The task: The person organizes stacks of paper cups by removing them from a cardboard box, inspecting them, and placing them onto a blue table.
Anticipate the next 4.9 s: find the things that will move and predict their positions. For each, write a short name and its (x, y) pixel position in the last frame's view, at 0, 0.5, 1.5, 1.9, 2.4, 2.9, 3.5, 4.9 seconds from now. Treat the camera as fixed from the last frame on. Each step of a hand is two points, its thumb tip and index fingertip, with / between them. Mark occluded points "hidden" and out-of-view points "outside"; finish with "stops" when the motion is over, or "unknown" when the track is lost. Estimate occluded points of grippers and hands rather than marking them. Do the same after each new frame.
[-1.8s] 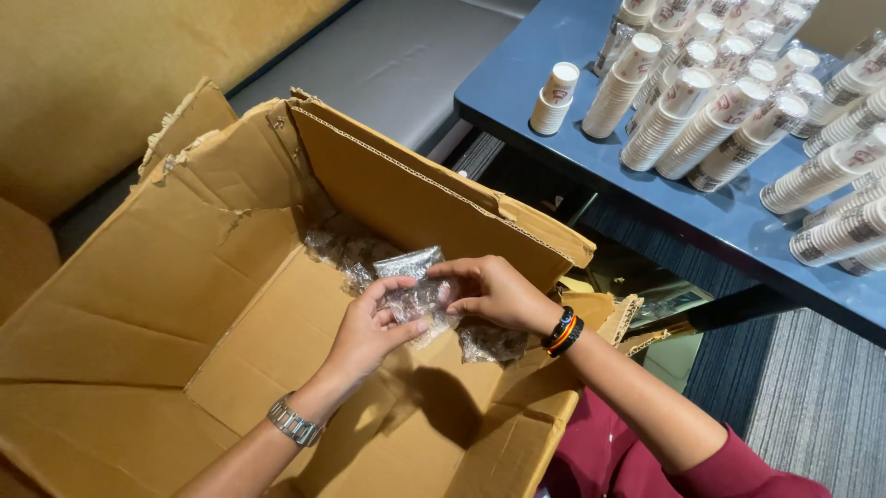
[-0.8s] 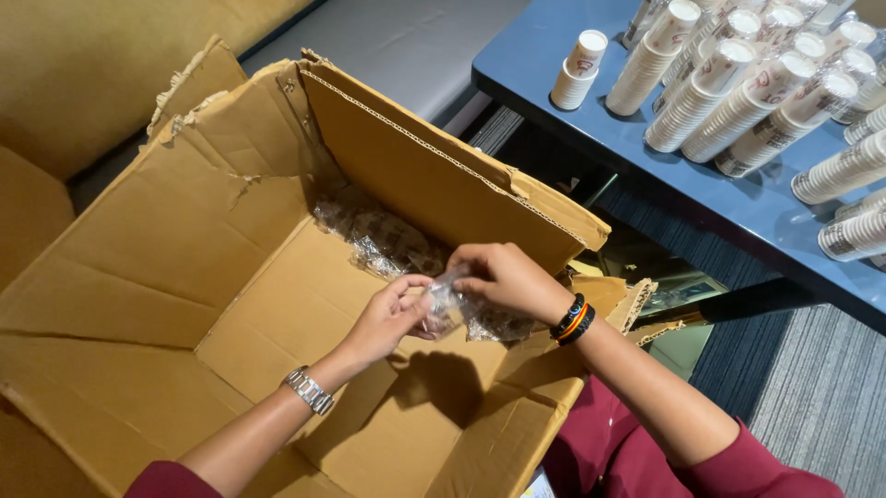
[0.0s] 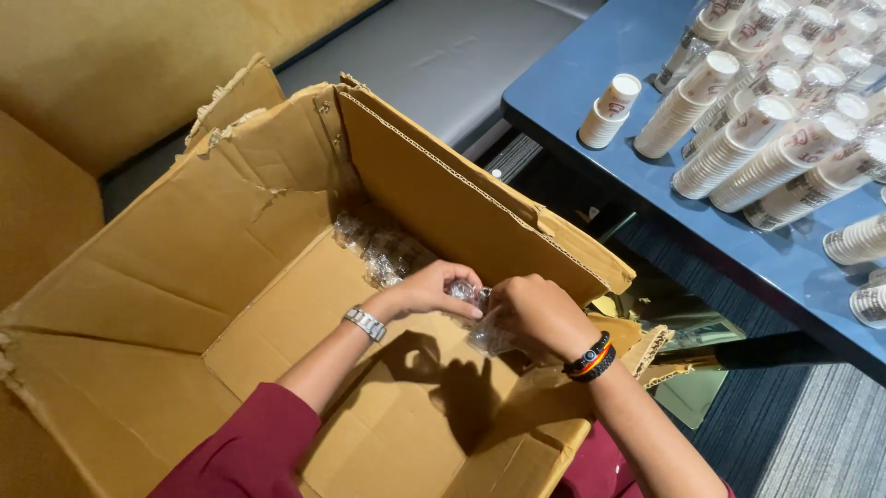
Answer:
clear plastic wrapper: (473, 302) (469, 305) (482, 311) (492, 274) outside outside outside hidden
crumpled clear plastic sleeve: (379, 249) (385, 253) (501, 220) (534, 239) hidden hidden hidden hidden
left hand: (474, 317)/(479, 299) (412, 294)/(394, 253) (463, 284)/(463, 225) (480, 281)/(463, 225) outside outside outside outside
right hand: (500, 323)/(496, 312) (502, 318)/(483, 265) (479, 299)/(477, 281) (487, 268)/(510, 193) outside outside outside outside

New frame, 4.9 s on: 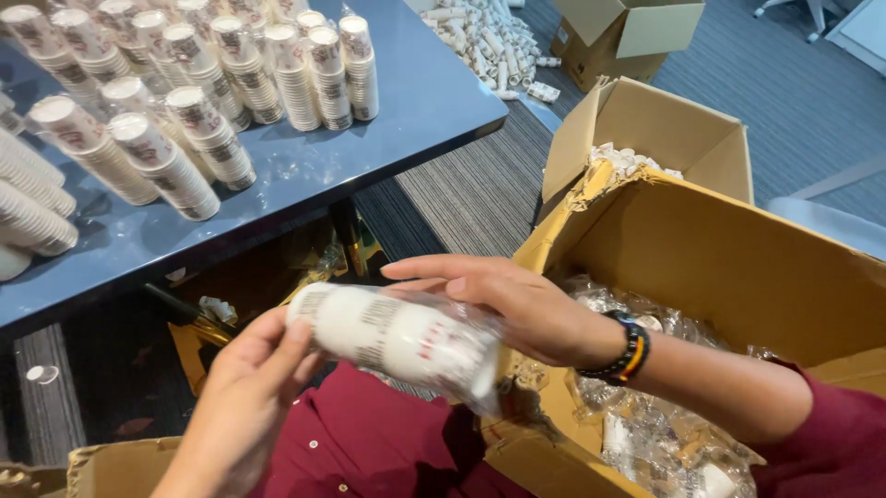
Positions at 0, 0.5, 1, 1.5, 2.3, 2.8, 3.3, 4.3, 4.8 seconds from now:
short wrapped stack of paper cups: (395, 339) outside outside outside outside outside outside stops
left hand: (299, 321)/(325, 305) outside outside outside outside outside outside (68, 312)/(21, 310) outside
right hand: (443, 300)/(395, 271) outside outside outside outside outside outside (104, 394)/(106, 350) outside

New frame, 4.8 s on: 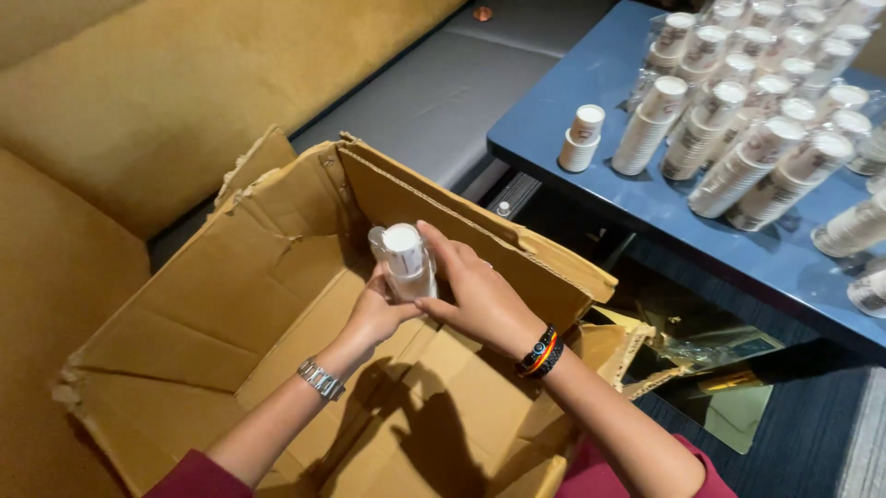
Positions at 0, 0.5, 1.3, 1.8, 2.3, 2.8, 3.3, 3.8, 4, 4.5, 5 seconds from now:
wrapped stack of paper cups: (407, 263) (394, 267) (383, 253) (363, 247) stops
wrapped stack of paper cups: (742, 167) (742, 167) (742, 167) (742, 167) (742, 167) (704, 186) (494, 225) (369, 285) (379, 276) (381, 257) (381, 257)
left hand: (421, 306)/(406, 265) (399, 288)/(390, 276) (397, 277)/(379, 276) (496, 226)/(488, 216) (607, 277)/(609, 257) (588, 252)/(594, 225) (490, 274)/(473, 223) (390, 299)/(366, 290) (395, 294)/(370, 282) (390, 293)/(361, 293) (518, 226)/(503, 203)
right hand: (420, 301)/(425, 215) (415, 291)/(424, 244) (433, 284)/(437, 245) (520, 245)/(526, 219) (678, 179)/(724, 131) (684, 195)/(747, 157) (489, 243)/(522, 165) (399, 290)/(407, 229) (393, 293)/(398, 237) (404, 272)/(409, 232) (662, 195)/(718, 159)

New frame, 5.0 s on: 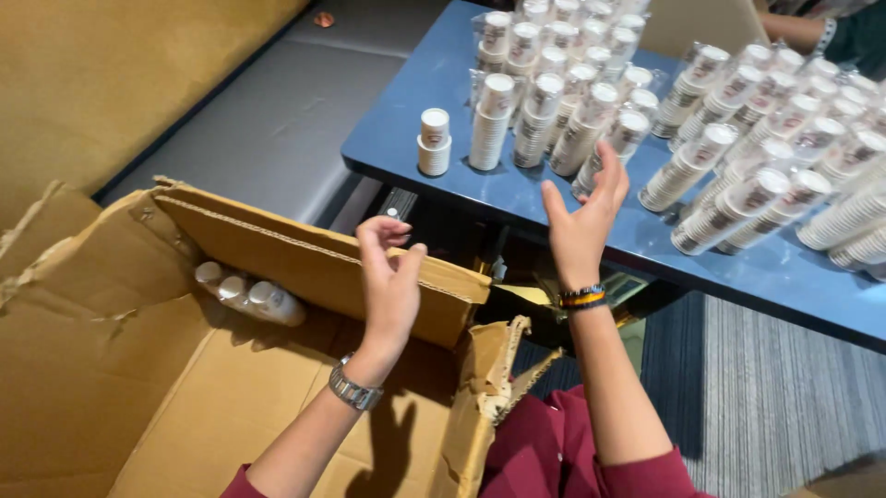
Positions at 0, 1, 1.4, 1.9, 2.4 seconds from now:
wrapped stack of paper cups: (611, 155) (547, 162) (276, 341) (266, 330) (278, 310)
left hand: (410, 246)/(389, 224) (505, 224)/(489, 154) (322, 332)/(301, 295) (305, 342)/(273, 331) (305, 338)/(268, 339)
right hand: (540, 189)/(579, 148) (496, 204)/(552, 127) (320, 339)/(303, 253) (313, 338)/(309, 282) (326, 310)/(324, 264)

